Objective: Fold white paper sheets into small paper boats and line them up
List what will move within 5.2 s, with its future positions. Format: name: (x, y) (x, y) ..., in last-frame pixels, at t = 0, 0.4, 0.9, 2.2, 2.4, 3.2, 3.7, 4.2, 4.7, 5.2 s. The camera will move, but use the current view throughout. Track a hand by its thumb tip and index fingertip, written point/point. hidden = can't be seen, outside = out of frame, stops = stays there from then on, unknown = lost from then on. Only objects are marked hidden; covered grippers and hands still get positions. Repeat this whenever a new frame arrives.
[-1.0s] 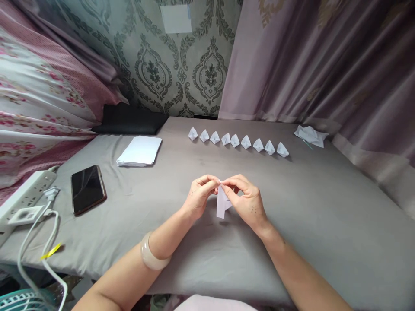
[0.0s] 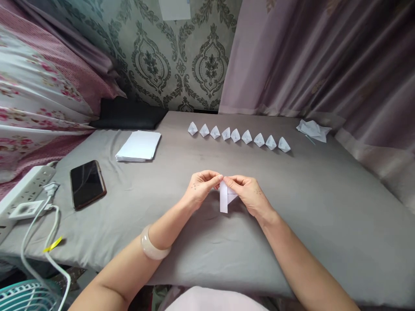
white folded paper sheet: (226, 195) (231, 200) (231, 199) (228, 173) (227, 175) (223, 179) (223, 181) (225, 185) (226, 186) (228, 187)
left hand: (225, 177)/(223, 181) (225, 182)/(224, 184) (225, 182)/(224, 184) (229, 180)/(229, 180) (224, 175)/(225, 174) stops
right hand: (225, 178)/(221, 184) (225, 183)/(225, 187) (227, 186)/(228, 191) (228, 176)/(228, 174) (226, 177)/(227, 175) (226, 180)/(222, 168) (226, 177)/(220, 173) (228, 175)/(224, 172) stops

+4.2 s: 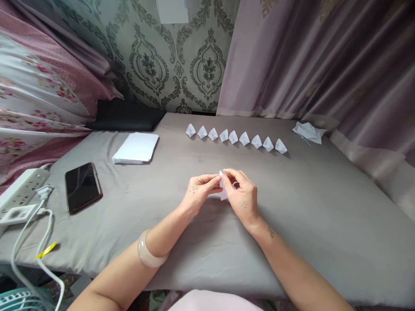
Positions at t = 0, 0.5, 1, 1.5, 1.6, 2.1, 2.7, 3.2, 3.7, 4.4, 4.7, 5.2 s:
white folded paper sheet: (223, 187) (224, 188) (226, 189) (221, 192) (221, 195) (219, 197) (214, 195) (219, 194) (222, 199) (225, 191) (229, 189) (224, 190)
left hand: (222, 177)/(226, 177) (222, 178)/(225, 177) (222, 176)/(224, 176) (223, 177)/(222, 180) (223, 178)/(222, 181) (219, 180)/(218, 183) (216, 174)/(216, 181) (220, 176)/(220, 180) (225, 180)/(222, 184) (221, 182)/(224, 181) (227, 183)/(229, 183) (230, 190)/(226, 187)
right hand: (226, 176)/(221, 173) (226, 176)/(220, 176) (225, 175)/(223, 175) (223, 179)/(221, 178) (223, 178)/(221, 178) (222, 181)/(220, 183) (223, 189)/(213, 179) (224, 177)/(219, 180) (222, 182)/(223, 186) (227, 179)/(228, 180) (232, 177)/(230, 178) (227, 179)/(225, 181)

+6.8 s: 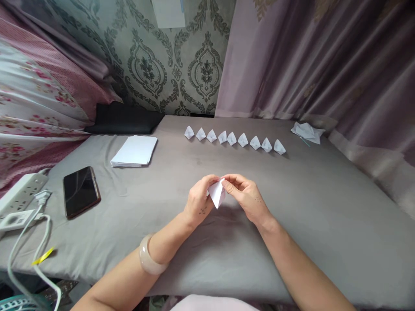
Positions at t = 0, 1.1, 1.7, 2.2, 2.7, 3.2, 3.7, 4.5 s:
white folded paper sheet: (217, 192) (220, 187) (221, 182) stops
left hand: (216, 190)/(219, 181) (220, 182)/(218, 181) (215, 180)/(216, 174) (213, 188)/(218, 186) (214, 186)/(217, 185) (215, 185)/(217, 185) (213, 179)/(213, 182) (213, 178)/(213, 181)
right hand: (223, 182)/(221, 181) (225, 184)/(222, 186) (227, 180)/(225, 180) (231, 190)/(218, 186) (223, 192)/(217, 184) (223, 188)/(219, 187) (226, 182)/(223, 184) (226, 180)/(227, 184)

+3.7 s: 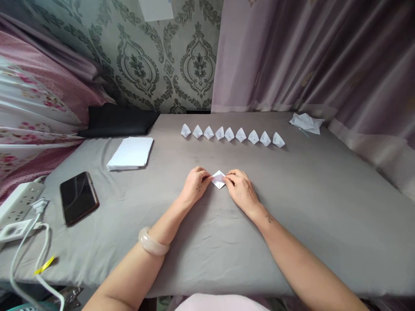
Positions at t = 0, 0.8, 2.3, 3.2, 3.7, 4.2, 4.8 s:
white folded paper sheet: (219, 179) (219, 179) (219, 180) (220, 180) (216, 179) (219, 180) (226, 183)
left hand: (212, 177)/(212, 180) (212, 176)/(212, 179) (212, 177)/(211, 181) (211, 178)/(217, 179) (205, 178)/(209, 175) (214, 181)/(212, 181) (221, 183)/(220, 183)
right hand: (225, 179)/(222, 181) (225, 177)/(226, 181) (227, 176)/(227, 181) (233, 174)/(225, 172) (219, 185)/(215, 181) (221, 178)/(219, 171) (226, 184)/(227, 178)

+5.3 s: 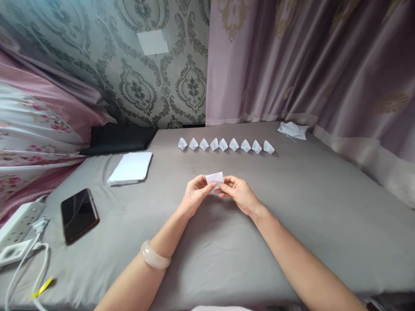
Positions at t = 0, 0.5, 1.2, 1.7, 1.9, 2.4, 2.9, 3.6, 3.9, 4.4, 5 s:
left hand: (217, 183)/(214, 183) (211, 187)/(214, 188) (206, 190)/(207, 191) (205, 189)/(205, 192) (205, 190)/(205, 193) (205, 190)/(214, 186) (204, 188)/(209, 184) (196, 182)/(199, 185) stops
right hand: (218, 184)/(218, 183) (224, 184)/(217, 186) (220, 186)/(219, 189) (219, 185)/(220, 188) (219, 185)/(220, 188) (222, 184)/(224, 187) (218, 190)/(211, 189) (209, 198)/(210, 190) (208, 198)/(210, 189) (208, 199)/(209, 189) (201, 201)/(206, 189)

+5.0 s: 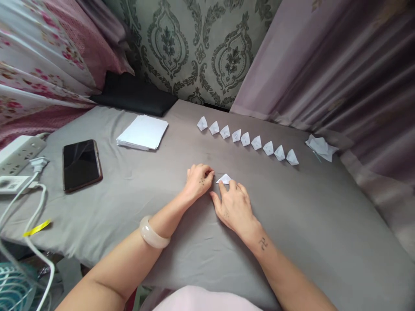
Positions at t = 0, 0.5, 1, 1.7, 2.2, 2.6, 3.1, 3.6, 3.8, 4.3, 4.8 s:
white folded paper sheet: (225, 179) (225, 179) (229, 182) (239, 176) (246, 175) (243, 177) (240, 175) (240, 176) (239, 176) (244, 180) (245, 186)
left hand: (213, 173)/(214, 176) (213, 173)/(215, 176) (224, 185)/(221, 183) (245, 183)/(238, 178) (251, 183)/(250, 182) (249, 186)/(247, 185) (244, 178)/(239, 176) (242, 179)/(239, 178) (242, 179)/(239, 177) (243, 173)/(243, 178) (247, 184)/(240, 187)
right hand: (214, 193)/(220, 181) (218, 190)/(225, 177) (230, 186)/(229, 178) (252, 178)/(249, 175) (251, 180)/(249, 178) (246, 181)/(247, 180) (242, 178)/(243, 178) (242, 177)/(242, 179) (242, 177)/(241, 178) (248, 182)/(240, 179) (252, 186)/(244, 185)

